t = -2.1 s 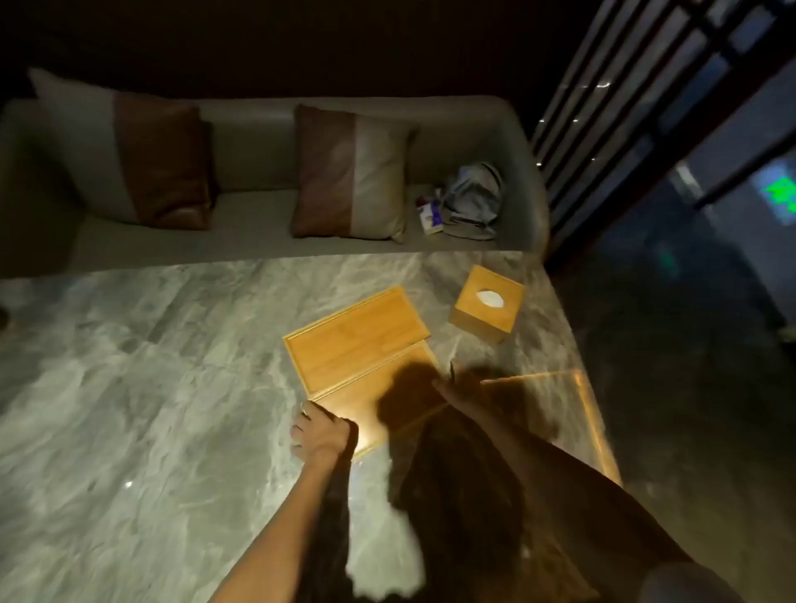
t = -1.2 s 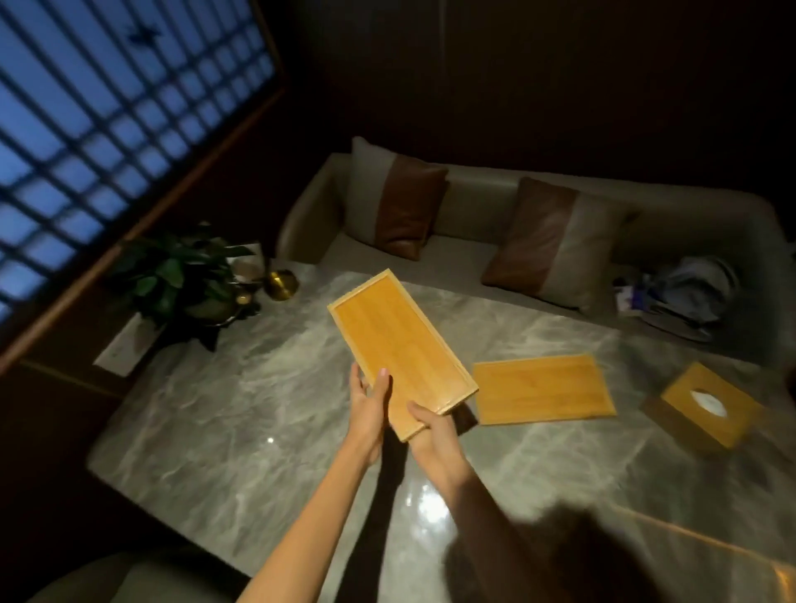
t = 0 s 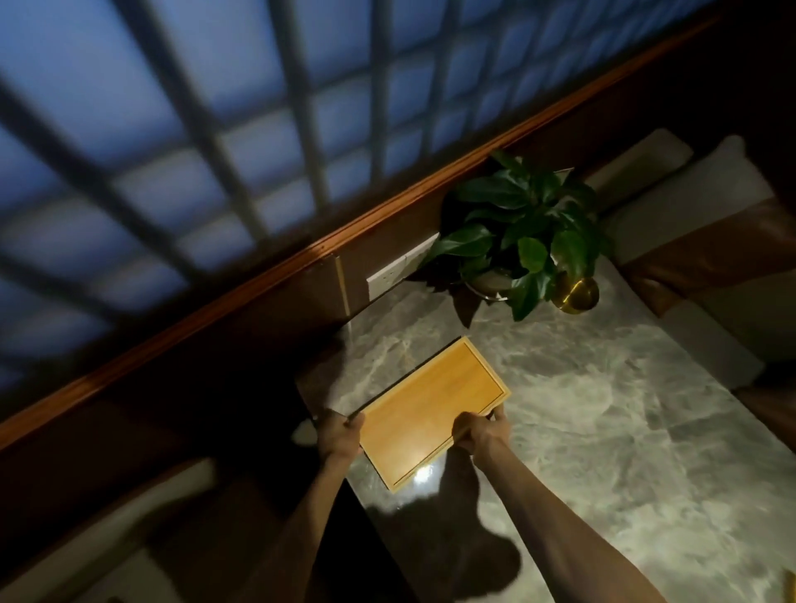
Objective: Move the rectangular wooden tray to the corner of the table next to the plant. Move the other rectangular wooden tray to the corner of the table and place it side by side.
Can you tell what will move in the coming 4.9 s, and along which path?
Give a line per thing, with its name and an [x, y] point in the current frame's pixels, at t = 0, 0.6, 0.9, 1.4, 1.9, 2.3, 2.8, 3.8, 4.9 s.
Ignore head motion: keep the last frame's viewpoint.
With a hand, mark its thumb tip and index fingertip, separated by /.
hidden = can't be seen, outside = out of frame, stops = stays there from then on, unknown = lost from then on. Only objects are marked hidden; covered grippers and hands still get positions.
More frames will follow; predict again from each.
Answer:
rectangular wooden tray: [429, 410] [415, 347] [411, 325] [408, 324] [410, 321] stops
rectangular wooden tray: [790, 587] [790, 587] [790, 587] [790, 587] [790, 587] [790, 587] [790, 587] [790, 587] outside
left hand: [363, 415]/[351, 430] [355, 368]/[353, 367] [360, 339]/[343, 334] [360, 339]/[336, 330] [357, 342]/[335, 331] [373, 362]/[348, 333] [468, 417]/[463, 418] outside outside
right hand: [470, 432]/[476, 404] [455, 345]/[462, 337] [449, 325]/[457, 328] [450, 321]/[458, 329] [448, 335]/[460, 321] [424, 337]/[439, 320] [527, 427]/[519, 426] outside outside

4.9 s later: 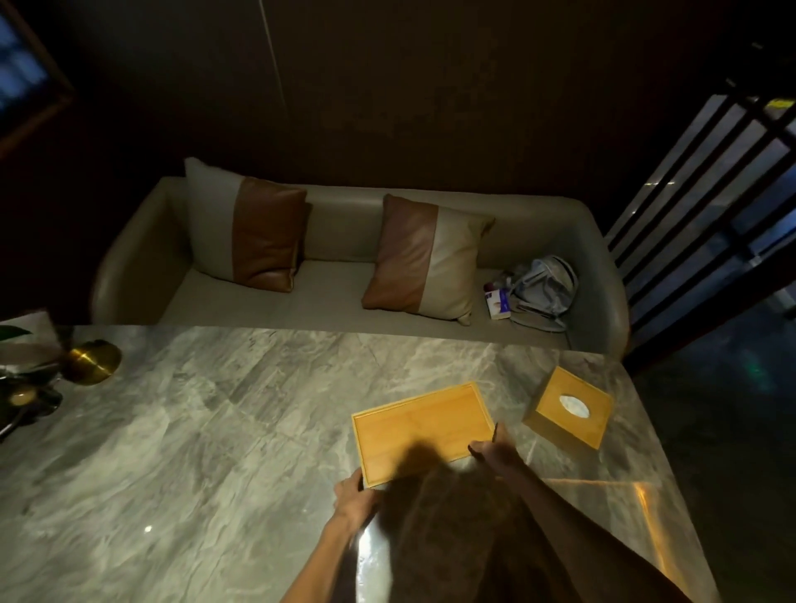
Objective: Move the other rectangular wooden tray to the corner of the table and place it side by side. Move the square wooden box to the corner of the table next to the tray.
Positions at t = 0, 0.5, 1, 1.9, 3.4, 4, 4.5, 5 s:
rectangular wooden tray: [424, 433] [375, 501] [278, 490] [81, 556] [50, 525] [6, 532] outside outside
left hand: [390, 494]/[377, 474] [306, 521]/[287, 518] [235, 593]/[223, 549] outside outside outside [85, 598]/[75, 570] [393, 509]/[377, 479]

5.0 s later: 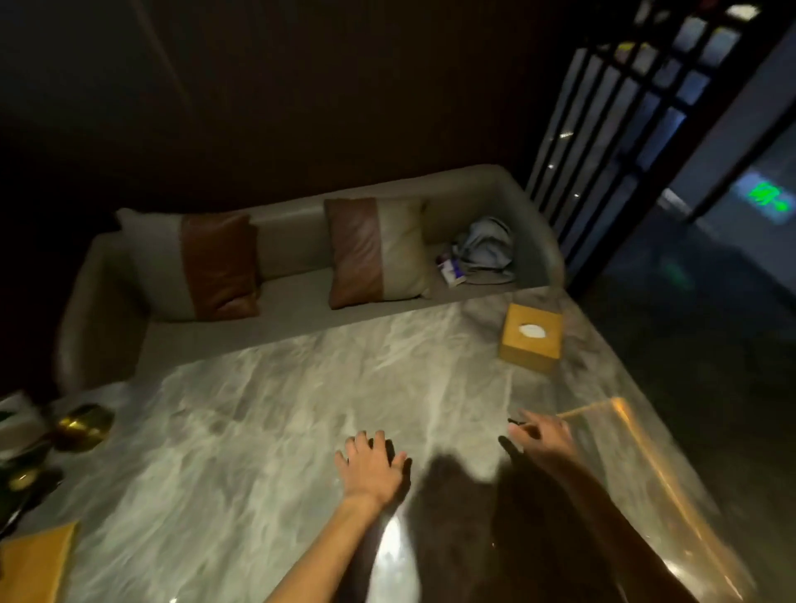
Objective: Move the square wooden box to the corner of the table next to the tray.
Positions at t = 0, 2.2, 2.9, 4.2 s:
square wooden tissue box: [531, 337] outside outside outside
left hand: [403, 452]/[383, 436] outside outside outside
right hand: [509, 429]/[516, 415] outside outside outside

